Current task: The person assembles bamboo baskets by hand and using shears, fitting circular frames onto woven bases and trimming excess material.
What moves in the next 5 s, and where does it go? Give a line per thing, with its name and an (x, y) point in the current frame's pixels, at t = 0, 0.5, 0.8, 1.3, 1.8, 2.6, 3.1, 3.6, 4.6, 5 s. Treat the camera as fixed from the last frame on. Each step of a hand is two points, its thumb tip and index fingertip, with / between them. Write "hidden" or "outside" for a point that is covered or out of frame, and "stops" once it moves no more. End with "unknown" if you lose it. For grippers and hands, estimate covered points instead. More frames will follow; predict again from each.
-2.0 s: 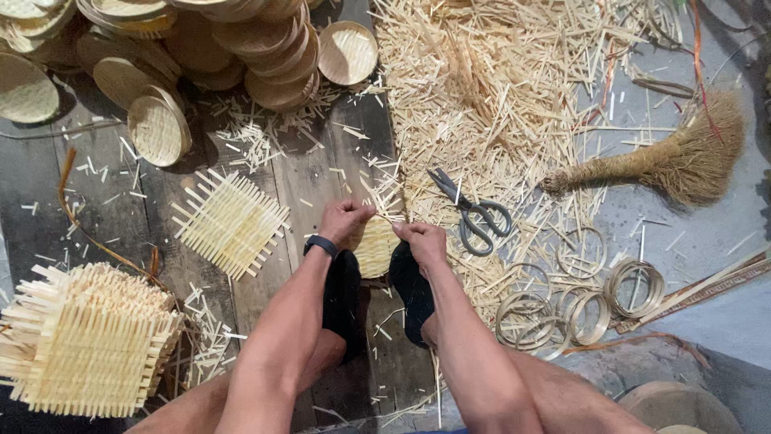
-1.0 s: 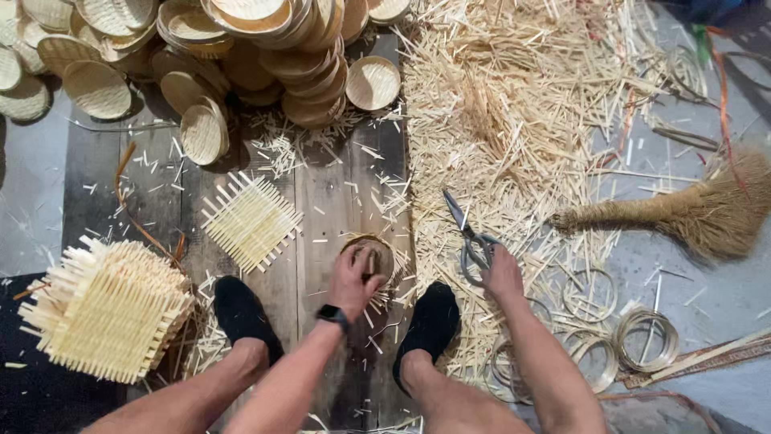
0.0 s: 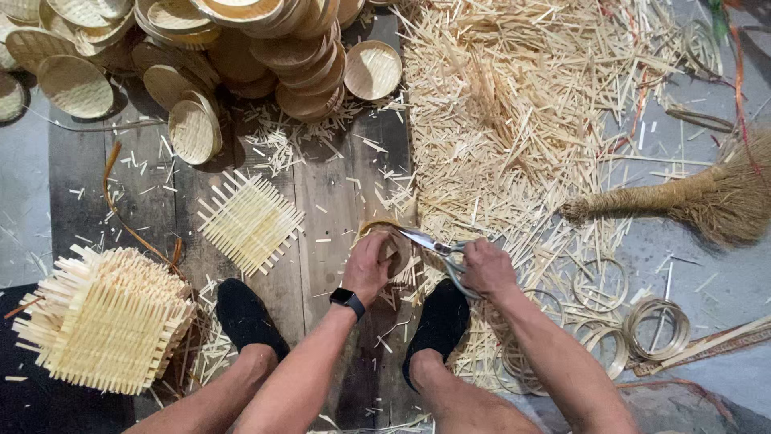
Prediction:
metal shears: (443, 251) (446, 249) (434, 246) (438, 245) (441, 241) (437, 241) (440, 242) (443, 242) (493, 221) (493, 221)
small round bamboo basket: (382, 247) (380, 245) (382, 248) (383, 245) (384, 245) (382, 247) (382, 250) (385, 251) (385, 257) (390, 262)
round wooden mold with block handle: (383, 247) (382, 246) (384, 249) (384, 247) (385, 246) (383, 249) (386, 251) (385, 251) (385, 257) (390, 261)
left hand: (386, 261)/(385, 234) (389, 263)/(387, 237) (394, 255)/(394, 235) (388, 263)/(393, 237) (392, 261)/(387, 236) (381, 264)/(393, 242) (389, 264)/(389, 238) (389, 268)/(393, 242) (375, 238)/(370, 232) (375, 238)/(372, 236)
right hand: (460, 259)/(469, 251) (461, 258)/(472, 251) (441, 256)/(461, 245) (446, 255)/(465, 247) (455, 253)/(471, 247) (445, 253)/(466, 243) (453, 253)/(467, 243) (456, 250)/(476, 245) (459, 251)/(469, 234) (414, 255)/(417, 256)

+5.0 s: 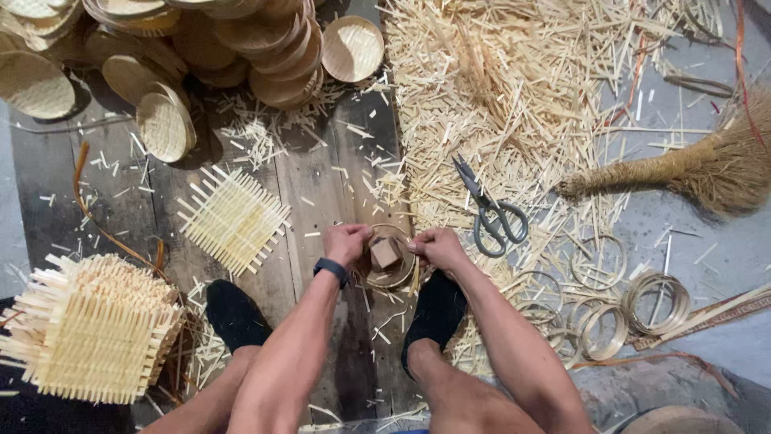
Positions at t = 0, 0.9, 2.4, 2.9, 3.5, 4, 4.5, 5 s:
round wooden mold with block handle: (385, 254) (391, 252) (375, 267) (365, 253) hidden hidden hidden hidden
square woven bamboo mat: (235, 222) (235, 222) (235, 222) (245, 216) (364, 254) (360, 249) (375, 247) (374, 242)
thin bamboo ring: (598, 262) (598, 262) (598, 262) (598, 262) (598, 262) (598, 262) (629, 268) (543, 289)
left hand: (370, 231)/(366, 229) (365, 254)/(365, 248) (363, 251)/(357, 243) (240, 242)/(219, 249) (331, 264)/(312, 244) (334, 261)/(327, 250) (344, 247)/(321, 233) (422, 244)/(425, 233)
right hand: (409, 247)/(413, 248) (407, 249)/(416, 253) (397, 256)/(384, 254) (387, 258)/(383, 254) (397, 251)/(401, 250) (388, 253)/(394, 249) (593, 268)/(603, 267) (468, 277)/(462, 274)

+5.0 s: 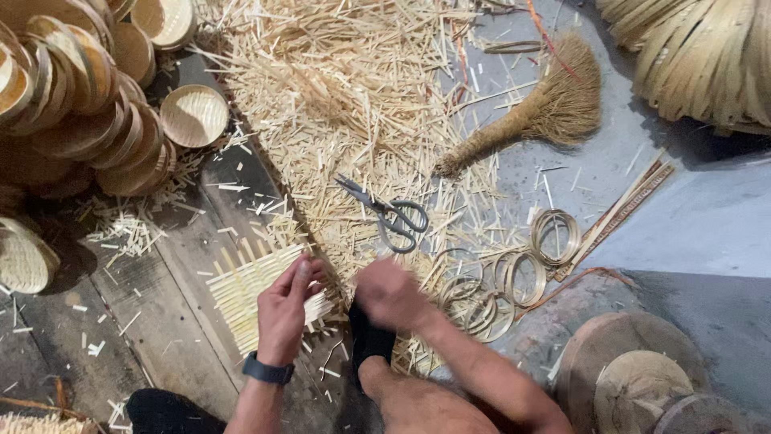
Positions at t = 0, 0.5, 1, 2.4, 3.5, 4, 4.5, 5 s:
thin bamboo ring: (443, 258) (336, 343) (332, 362) (256, 330) (230, 331) (235, 348) (238, 322) (248, 306)
left hand: (305, 273)/(308, 261) (293, 290)/(307, 295) (272, 286)/(288, 328) (245, 281)/(241, 297) (225, 308)/(230, 302) (232, 296)/(226, 318) (227, 299)/(223, 301) (246, 305)/(239, 303)
right hand: (360, 284)/(352, 284) (316, 304)/(314, 296) (296, 325)/(308, 319) (297, 267)/(311, 288) (283, 258)/(288, 275) (268, 273)/(293, 274) (290, 274)/(295, 269) (297, 268)/(300, 260)

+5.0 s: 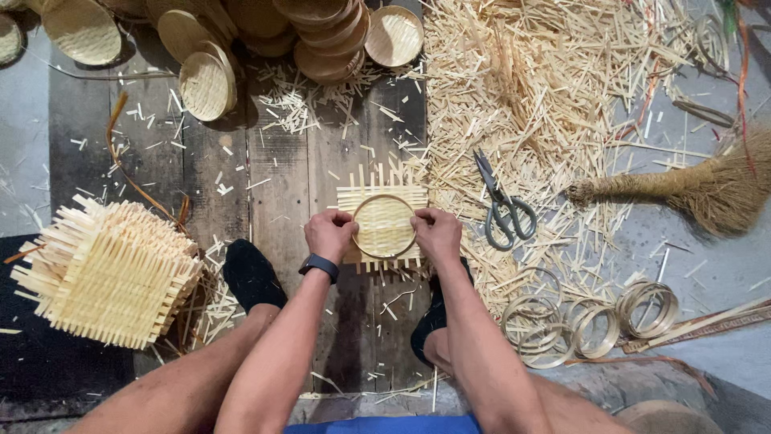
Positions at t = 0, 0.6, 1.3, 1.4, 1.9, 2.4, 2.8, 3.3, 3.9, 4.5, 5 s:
metal shears: (501, 200) (501, 200) (501, 200) (501, 200) (501, 200) (501, 200) (501, 200) (501, 200) (490, 203) (482, 231) (438, 238)
square woven bamboo mat: (383, 221) (383, 221) (383, 221) (383, 221) (389, 210) (390, 222) (386, 225) (395, 213) (397, 212) (404, 210) (400, 205)
thin bamboo ring: (384, 225) (381, 226) (382, 224) (382, 224) (386, 221) (388, 223) (385, 228) (392, 215) (387, 210) (398, 210) (396, 206)
left hand: (353, 224)/(348, 219) (353, 225)/(347, 217) (353, 218)/(347, 213) (353, 218)/(347, 212) (369, 196)/(368, 191) (383, 191)/(382, 191) (380, 192)/(375, 198) (384, 197)/(382, 184) (383, 231)/(386, 199) (400, 230)/(416, 198) (394, 225)/(394, 193)
right hand: (413, 217)/(417, 212) (412, 221)/(417, 214) (410, 220)/(416, 214) (410, 221)/(415, 214) (387, 238)/(387, 257) (377, 248)/(376, 263) (405, 203)/(409, 211) (507, 167)/(508, 170) (493, 243)/(514, 221) (470, 242)/(481, 252) (427, 250)/(432, 268)

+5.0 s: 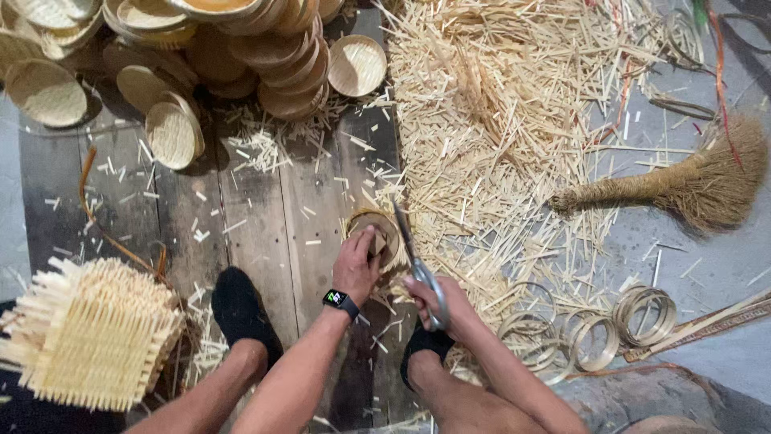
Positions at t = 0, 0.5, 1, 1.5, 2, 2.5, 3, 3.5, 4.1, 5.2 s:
metal shears: (418, 268) (429, 257) (421, 247) (423, 243) (428, 244) (428, 242) (438, 243) (433, 240) (435, 240) (474, 224)
left hand: (374, 258)/(370, 226) (370, 262)/(380, 234) (383, 257)/(377, 232) (374, 258)/(383, 237) (379, 260)/(382, 235) (382, 255)/(377, 231) (374, 258)/(376, 229) (385, 257)/(370, 229) (385, 259)/(377, 232) (382, 265)/(388, 237)
right hand: (407, 282)/(414, 300) (437, 274)/(454, 257) (428, 261)/(447, 252) (429, 257)/(451, 250) (447, 252)/(459, 249) (446, 248)/(458, 242) (455, 248)/(462, 242) (443, 247)/(461, 242) (443, 251)/(463, 238) (471, 243)/(488, 245)

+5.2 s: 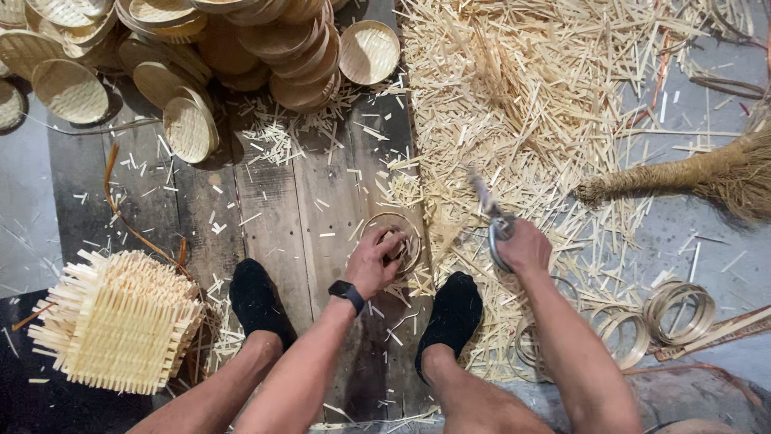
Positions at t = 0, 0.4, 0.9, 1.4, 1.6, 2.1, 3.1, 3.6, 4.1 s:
metal shears: (495, 217) (512, 218) stops
round wooden mold with block handle: (393, 244) (402, 254) (405, 255) (398, 256) (396, 256) (398, 256) (403, 273) (403, 285) (405, 284)
square woven bamboo mat: (393, 242) (401, 252) (405, 255) (398, 257) (396, 256) (396, 256) (403, 269) (403, 279) (403, 279)
thin bamboo ring: (393, 242) (401, 252) (405, 255) (398, 257) (396, 256) (396, 256) (403, 269) (403, 279) (403, 279)
left hand: (397, 260)/(403, 231) (382, 241)/(379, 235) (384, 241)/(378, 240) (374, 262)/(378, 266) (380, 268)/(385, 269) (379, 265)/(383, 268) (381, 274)/(387, 268) (384, 268)/(389, 258) (386, 267)/(390, 256)
right hand: (492, 237)/(510, 239) (437, 244)/(440, 238) (428, 239)/(430, 241) (425, 260)/(425, 261) (419, 261)/(422, 268) (428, 242)/(429, 240) (427, 250)/(419, 244) (420, 257)/(410, 250) (418, 257)/(410, 250)

